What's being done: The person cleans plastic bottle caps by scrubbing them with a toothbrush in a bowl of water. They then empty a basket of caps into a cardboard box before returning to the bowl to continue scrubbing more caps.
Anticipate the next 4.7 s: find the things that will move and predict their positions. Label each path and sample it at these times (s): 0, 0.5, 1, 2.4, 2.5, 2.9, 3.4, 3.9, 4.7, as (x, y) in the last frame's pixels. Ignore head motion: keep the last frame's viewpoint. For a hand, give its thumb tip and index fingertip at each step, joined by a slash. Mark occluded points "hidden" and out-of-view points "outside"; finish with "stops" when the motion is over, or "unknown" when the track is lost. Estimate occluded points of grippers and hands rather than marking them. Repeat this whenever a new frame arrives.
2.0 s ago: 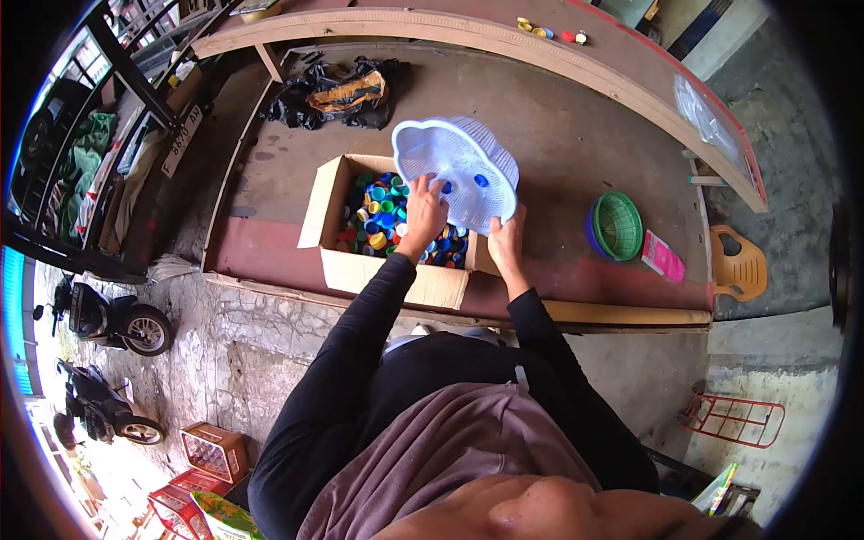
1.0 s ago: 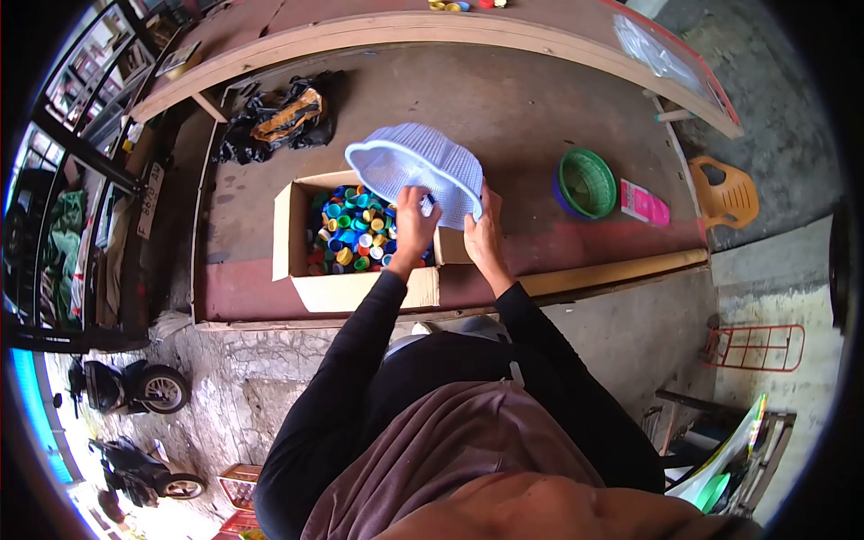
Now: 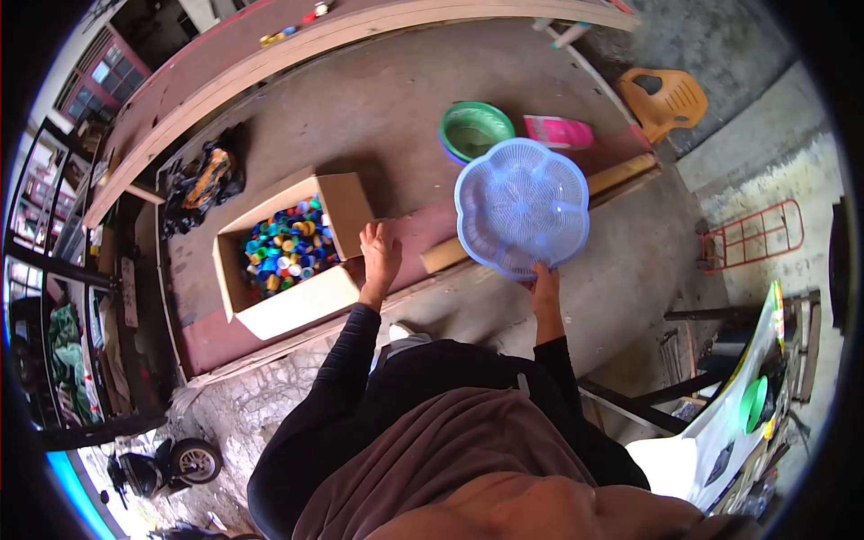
light blue plastic basket: (521, 207) (660, 322) (728, 425) (732, 460) stops
left hand: (394, 239)/(391, 221) (620, 304)/(616, 295) (712, 394)/(723, 378) (748, 381)/(750, 383) (751, 378)/(752, 380) (761, 379)/(762, 381) (737, 419)/(737, 426) (745, 411)/(745, 410) (746, 408)/(748, 411)
right hand: (532, 264)/(534, 252) (649, 368)/(649, 358) (703, 446)/(702, 443) (723, 474)/(714, 468) (722, 474)/(712, 470) (741, 433)/(742, 438) (738, 432)/(738, 429) stops

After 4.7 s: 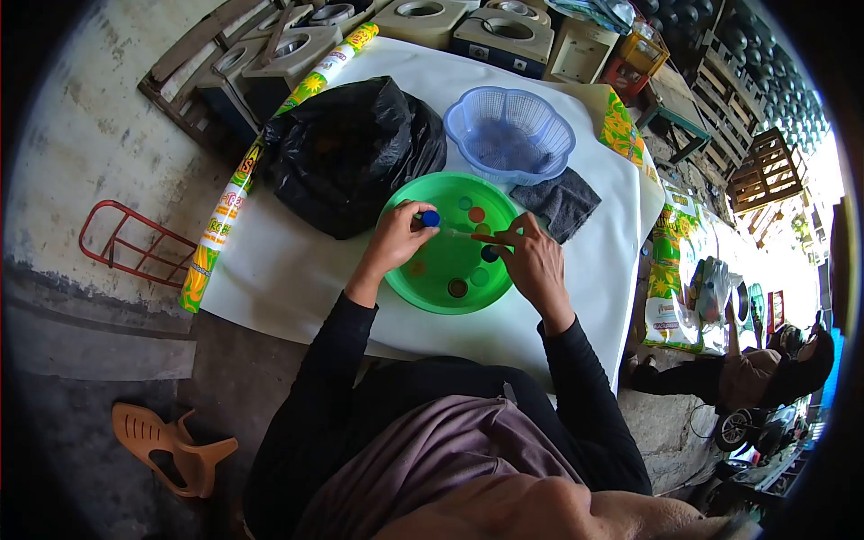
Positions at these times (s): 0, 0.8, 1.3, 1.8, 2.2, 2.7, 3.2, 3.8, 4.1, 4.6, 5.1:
red and white toothbrush: (482, 238) (478, 223) (475, 232) (465, 229) (463, 228) (481, 231) (466, 233) (477, 231) (467, 224) (480, 220) (473, 225)
left hand: (435, 230)/(432, 211) (427, 210)/(435, 207) (416, 210)/(419, 212) (418, 207)/(425, 208) (420, 210)/(427, 213) (434, 232)/(426, 214) (434, 240)/(428, 224) (430, 234)/(424, 221) (428, 233)/(422, 222) (425, 230)/(419, 218) (423, 227)/(417, 213)
right hand: (502, 239)/(500, 234) (504, 241)/(503, 234) (498, 239)/(495, 238) (492, 243)/(485, 235) (487, 244)/(483, 233) (506, 244)/(495, 237) (497, 249)/(489, 242) (497, 241)/(487, 235) (492, 239)/(481, 230) stops

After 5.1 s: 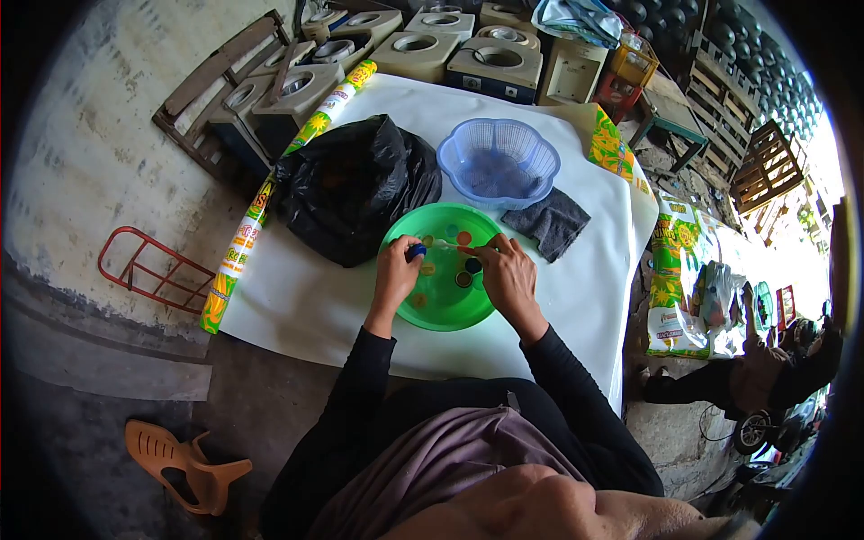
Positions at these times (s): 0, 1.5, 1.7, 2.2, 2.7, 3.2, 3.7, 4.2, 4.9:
red and white toothbrush: (463, 250) (509, 268) (505, 267) (486, 255) (461, 262) (470, 261) (452, 262) (462, 255) (520, 268)
dark blue bottle cap: (417, 250) (482, 165) stops
light blue bottle cap: hidden hidden hidden (439, 254) (424, 253) (416, 250) (415, 252) (423, 257) (467, 185)
left hand: (421, 254)/(415, 242) (457, 228)/(461, 221) (446, 249)/(450, 244) (445, 262)/(441, 249) (428, 258)/(426, 249) (416, 248)/(419, 238) (419, 257)/(418, 244) (425, 259)/(426, 246) (469, 196)/(475, 178)
right hand: (484, 258)/(476, 250) (531, 287)/(530, 280) (526, 284)/(527, 277) (508, 276)/(508, 268) (488, 274)/(485, 268) (490, 273)/(483, 267) (479, 274)/(474, 265) (484, 273)/(483, 266) (542, 288)/(540, 282)

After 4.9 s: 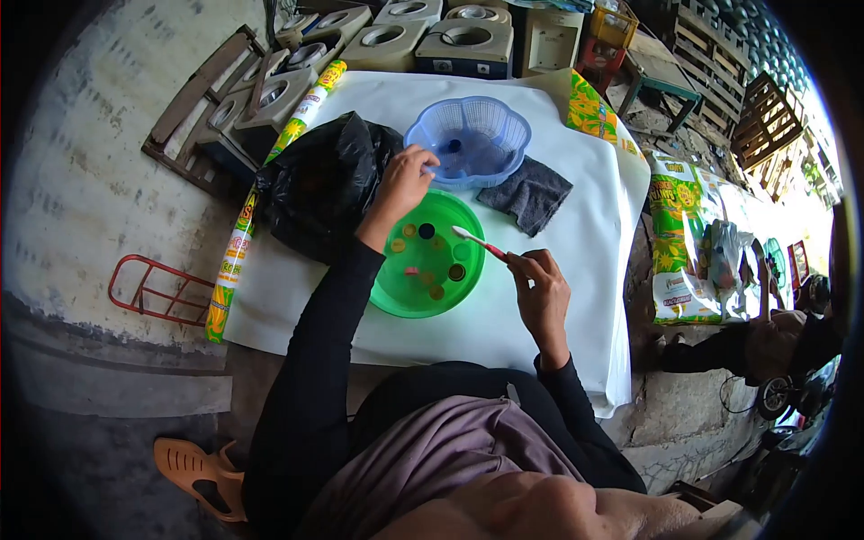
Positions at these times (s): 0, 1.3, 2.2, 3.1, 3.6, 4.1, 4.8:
red and white toothbrush: (487, 246) (430, 251) (435, 250) (432, 246) (430, 241) (437, 240) (445, 244)
light blue bottle cap: (428, 169) (477, 172) stops
dark blue bottle cap: (427, 231) (383, 253) (383, 251) (386, 244) (387, 237) (385, 234) (394, 236)
left hand: (432, 179)/(435, 161) (400, 261)/(395, 240) (401, 258)/(389, 243) (395, 251)/(390, 235) (388, 236)/(392, 229) (387, 234)/(390, 227) (400, 243)/(395, 225)
right hand: (513, 265)/(511, 259) (457, 262)/(448, 256) (455, 256)/(448, 250) (455, 254)/(448, 248) (454, 253)/(448, 246) (455, 249)/(448, 243) (478, 262)/(471, 253)

